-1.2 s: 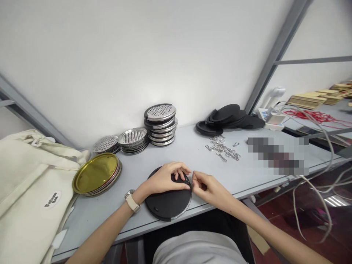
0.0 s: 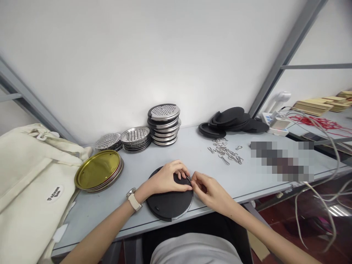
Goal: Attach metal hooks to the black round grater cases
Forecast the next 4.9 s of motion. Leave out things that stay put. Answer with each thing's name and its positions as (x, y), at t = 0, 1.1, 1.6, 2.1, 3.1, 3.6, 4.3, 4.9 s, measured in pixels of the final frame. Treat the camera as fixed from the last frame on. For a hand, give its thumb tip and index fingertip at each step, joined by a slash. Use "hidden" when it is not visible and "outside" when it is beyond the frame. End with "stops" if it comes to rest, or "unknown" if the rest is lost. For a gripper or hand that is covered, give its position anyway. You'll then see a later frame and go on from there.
left hand: (192, 190)/(190, 179) (193, 190)/(193, 178) (191, 189)/(194, 179) (192, 189)/(195, 180) (187, 176)/(190, 178) (188, 174)/(187, 175) (194, 189)/(188, 180) (193, 189)/(189, 178)

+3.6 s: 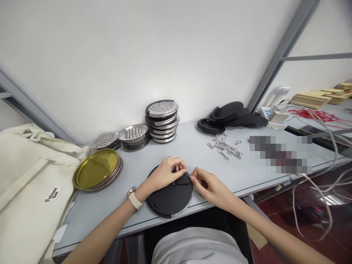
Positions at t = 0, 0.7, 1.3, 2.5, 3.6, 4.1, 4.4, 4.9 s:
left hand: (187, 170)/(186, 172) (193, 185)/(188, 176) (193, 185)/(188, 175) (184, 169)/(183, 171) (191, 186)/(186, 182) (193, 186)/(190, 175) (193, 186)/(192, 177) (192, 186)/(193, 178)

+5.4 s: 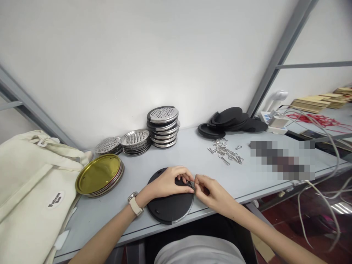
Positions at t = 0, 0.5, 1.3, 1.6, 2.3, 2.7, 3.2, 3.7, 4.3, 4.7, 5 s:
small metal hook: (193, 183) (193, 180) (190, 181) (189, 180) (189, 177) (189, 177) (189, 179) (189, 178) (190, 176) (191, 179) (191, 180)
left hand: (193, 191)/(194, 183) (192, 178)/(192, 179) (190, 176)/(191, 179) (189, 175)/(189, 176) (186, 173)/(188, 176) (186, 180)/(187, 178) (195, 196)/(186, 182) (195, 190)/(189, 176) (194, 190)/(193, 174) (193, 189)/(189, 182) (192, 189)/(188, 184)
right hand: (196, 187)/(201, 192) (196, 181)/(200, 188) (194, 183)/(196, 189) (193, 185)/(197, 191) (192, 180)/(196, 188) (191, 179)/(196, 186) (192, 180)/(196, 187) (192, 181)/(196, 186) (193, 180)/(196, 186) (194, 181)/(197, 187) (193, 182)/(198, 190)

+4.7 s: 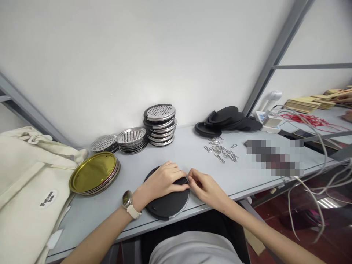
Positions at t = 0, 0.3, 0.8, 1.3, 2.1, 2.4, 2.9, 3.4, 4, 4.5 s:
left hand: (188, 187)/(185, 180) (187, 187)/(184, 182) (189, 186)/(183, 179) (188, 185)/(183, 179) (182, 172)/(180, 178) (182, 174)/(180, 178) (182, 173)/(181, 177) (182, 172)/(182, 176) (179, 173)/(179, 177) (182, 176)/(181, 177)
right hand: (190, 179)/(192, 185) (189, 180)/(193, 187) (187, 178)/(191, 185) (185, 177)/(188, 182) (186, 176)/(189, 181) (185, 176)/(188, 180) stops

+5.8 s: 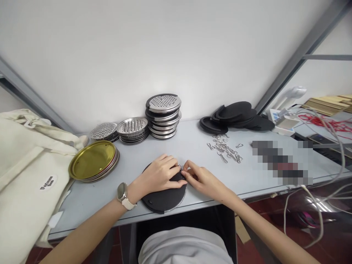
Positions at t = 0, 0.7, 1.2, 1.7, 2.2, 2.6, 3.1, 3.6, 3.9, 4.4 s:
left hand: (184, 181)/(178, 174) (179, 171)/(178, 169) (178, 170)/(179, 169) (178, 169)/(178, 168) (177, 171)/(181, 169) (178, 171)/(180, 170) (182, 177)/(180, 172) (184, 183)/(180, 171) stops

